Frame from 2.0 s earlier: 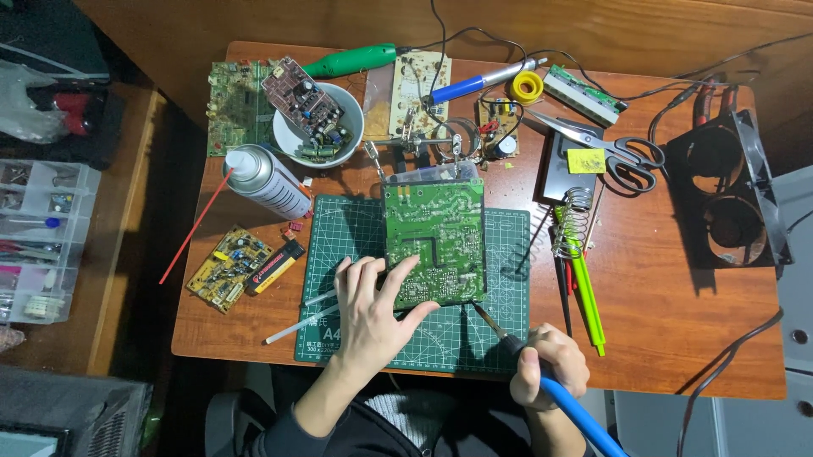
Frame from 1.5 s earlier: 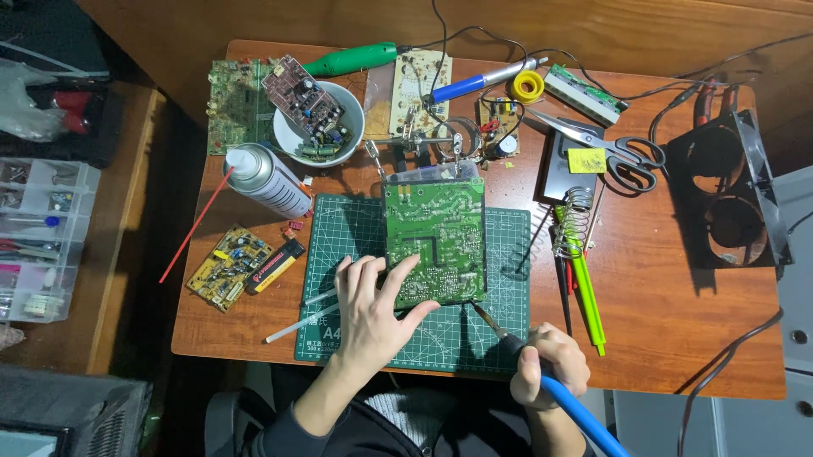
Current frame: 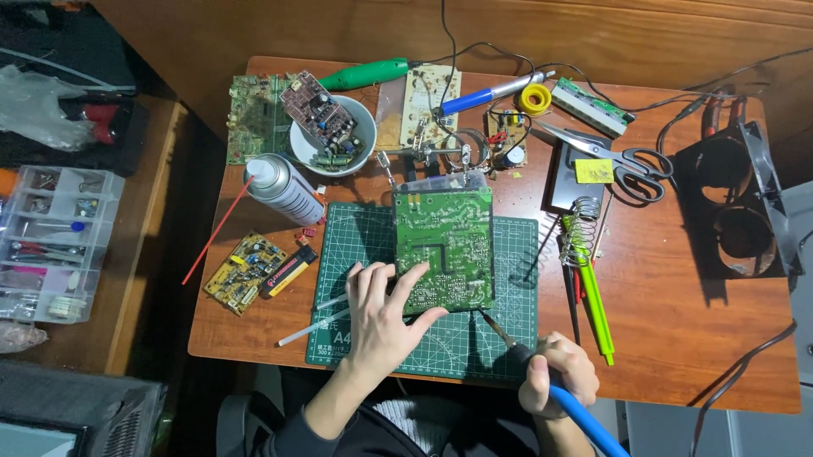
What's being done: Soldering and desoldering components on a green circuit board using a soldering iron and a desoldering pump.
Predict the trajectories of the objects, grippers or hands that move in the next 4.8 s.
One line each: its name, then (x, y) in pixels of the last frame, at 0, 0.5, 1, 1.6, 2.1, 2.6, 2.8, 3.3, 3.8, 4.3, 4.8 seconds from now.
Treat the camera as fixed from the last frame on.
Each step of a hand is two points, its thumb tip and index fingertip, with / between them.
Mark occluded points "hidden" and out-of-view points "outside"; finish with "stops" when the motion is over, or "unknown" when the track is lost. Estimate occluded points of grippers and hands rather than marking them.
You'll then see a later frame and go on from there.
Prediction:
left hand: (447, 310)/(422, 264) (447, 310)/(422, 264) (447, 310)/(423, 264) (448, 312)/(423, 266) (449, 312)/(423, 271) (449, 312)/(424, 270) (450, 312)/(423, 269) (448, 312)/(423, 269) (450, 312)/(422, 269) (451, 313)/(425, 272) (453, 314)/(429, 280)

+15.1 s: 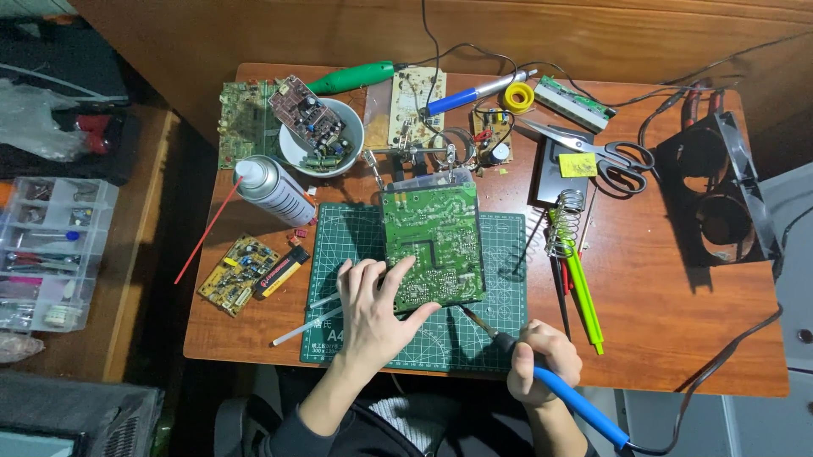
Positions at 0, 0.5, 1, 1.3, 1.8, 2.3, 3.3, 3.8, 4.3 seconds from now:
right hand: (523, 344)/(520, 351) (508, 344)/(511, 346) stops

